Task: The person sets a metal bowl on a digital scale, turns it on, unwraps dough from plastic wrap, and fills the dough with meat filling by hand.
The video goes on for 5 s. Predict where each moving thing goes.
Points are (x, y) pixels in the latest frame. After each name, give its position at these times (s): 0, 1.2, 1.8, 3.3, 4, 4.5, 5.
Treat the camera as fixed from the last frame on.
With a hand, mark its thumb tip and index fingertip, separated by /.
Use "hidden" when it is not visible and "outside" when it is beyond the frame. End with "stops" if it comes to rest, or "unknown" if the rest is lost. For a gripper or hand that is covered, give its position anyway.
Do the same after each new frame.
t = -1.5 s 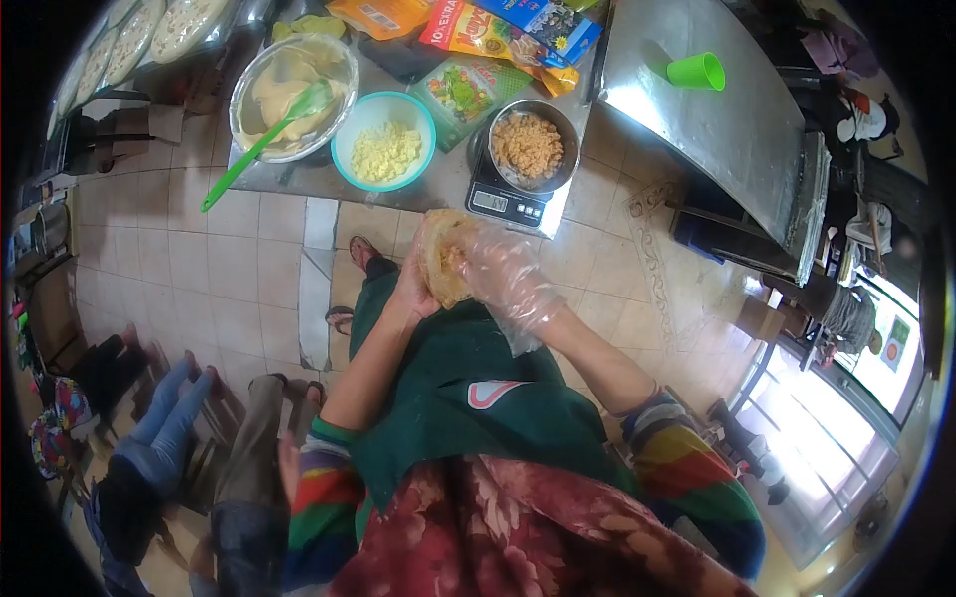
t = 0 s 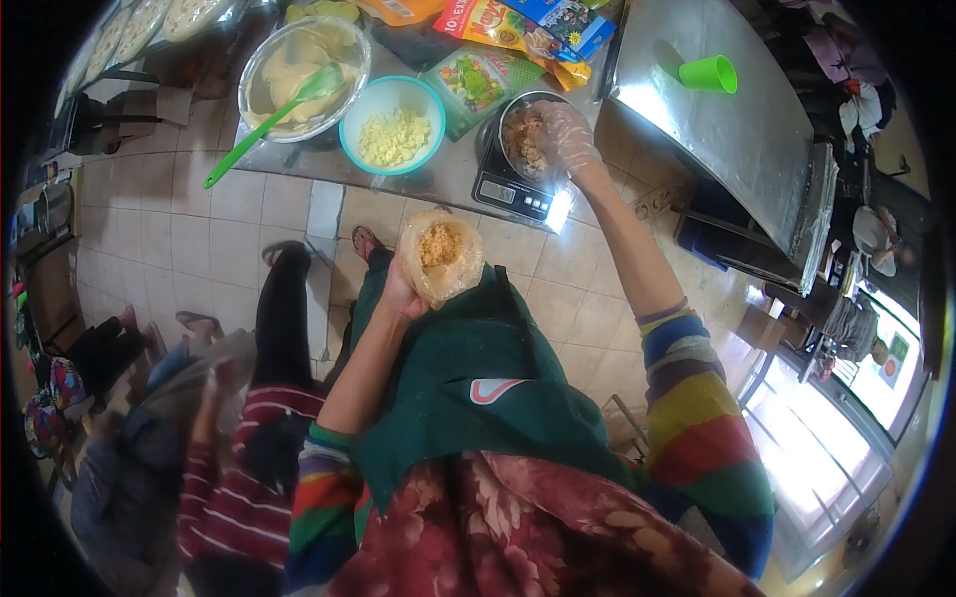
left hand: (405, 231)/(444, 220) (410, 224)/(451, 219) (420, 227)/(456, 217) (426, 215)/(460, 214) (419, 218)/(455, 215) (419, 233)/(457, 233) (430, 226)/(475, 231)
right hand: (537, 130)/(535, 118) (561, 138)/(557, 129) (560, 143)/(556, 132) (453, 255)/(442, 236) (446, 264)/(434, 246) (459, 284)/(448, 259) (471, 284)/(460, 266)

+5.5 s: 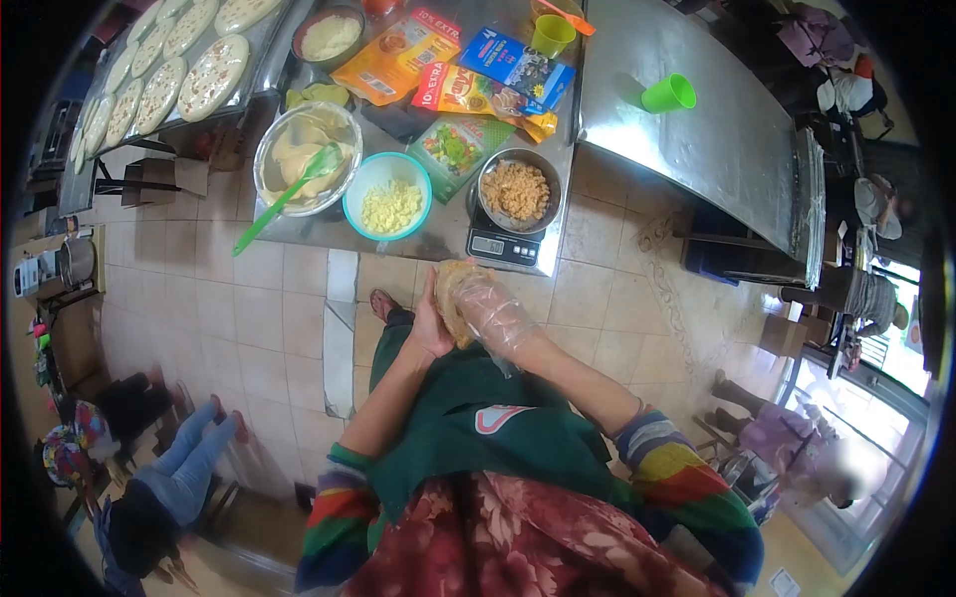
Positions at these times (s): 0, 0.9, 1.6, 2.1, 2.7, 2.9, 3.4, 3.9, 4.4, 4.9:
clear plastic bag of meat filling: (454, 298) (472, 278) (432, 300) (432, 300) (432, 302) (432, 304) (446, 306) (447, 313) (452, 299) (440, 301)
left hand: (432, 267)/(475, 261) (439, 248)/(481, 247) (397, 277)/(436, 269) (397, 278)/(436, 270) (395, 281)/(434, 273) (395, 282)/(434, 274) (412, 278)/(453, 277) (429, 281)/(466, 277) (429, 270)/(466, 267) (406, 277)/(445, 271)
right hand: (466, 312)/(454, 296) (491, 270)/(480, 261) (526, 189)/(520, 180) (541, 186)/(533, 176) (537, 193)/(526, 178) (538, 189)/(528, 177) (465, 294)/(460, 286) (459, 324)/(451, 315) (465, 294)/(462, 286) (515, 187)/(511, 172)

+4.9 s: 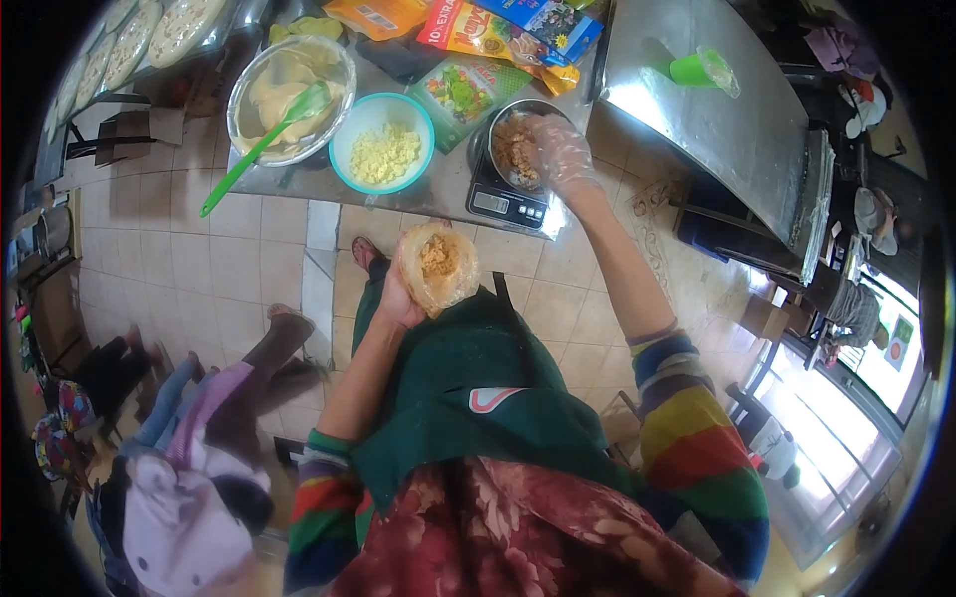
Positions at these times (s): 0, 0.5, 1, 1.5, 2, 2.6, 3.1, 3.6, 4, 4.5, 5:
clear plastic bag of meat filling: (438, 266) (436, 266) (445, 267) (452, 274) (459, 263) (449, 269) (440, 275) (412, 282) (343, 277) (239, 276) (141, 247)
left hand: (401, 237)/(444, 231) (398, 235)/(440, 226) (419, 235)/(462, 234) (432, 237)/(475, 239) (423, 228)/(465, 226) unknown
right hand: (532, 143)/(528, 126) (540, 141)/(539, 133) (465, 292)/(454, 276) (469, 296)/(461, 281) (540, 176)/(533, 166) (550, 176)/(543, 167) (515, 254)/(508, 243) (548, 144)/(547, 137) (351, 307)/(370, 225) (235, 320)/(222, 252) (120, 277)/(117, 177)

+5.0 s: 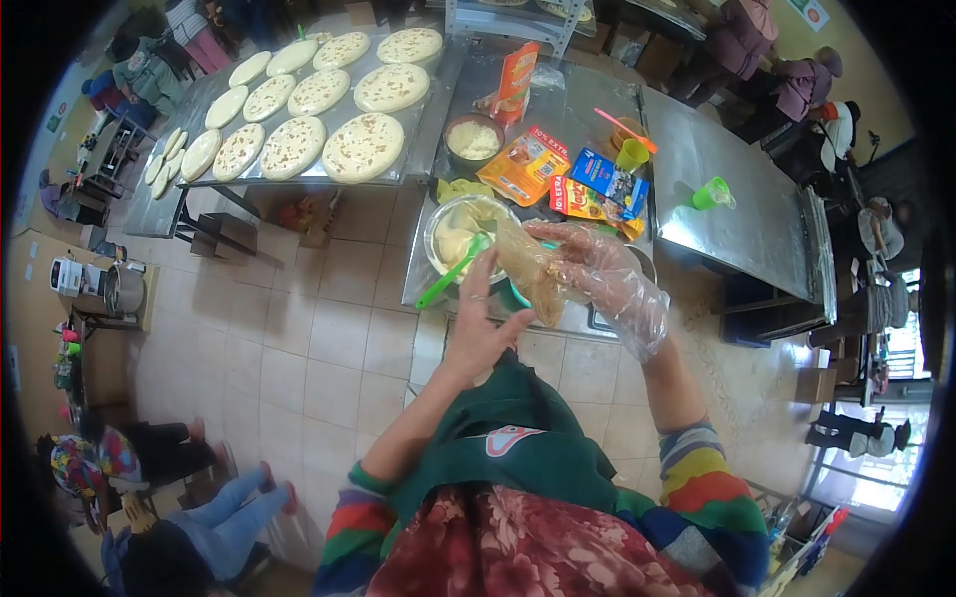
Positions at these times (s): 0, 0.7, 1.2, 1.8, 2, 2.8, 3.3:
clear plastic bag of meat filling: (529, 273) (565, 180) (573, 171) (552, 129) (553, 128) (561, 124) (561, 124)
left hand: (531, 311)/(492, 254) (565, 198)/(558, 201) (570, 153)/(568, 152) (475, 207)/(480, 210) (474, 221)/(479, 223) (440, 320)/(447, 317) (464, 373)/(471, 371)
right hand: (557, 271)/(536, 232) (582, 207)/(575, 175) (584, 167)/(587, 168) (563, 127)/(566, 129) (566, 129)/(569, 121) (659, 281)/(665, 276) (656, 290)/(658, 283)

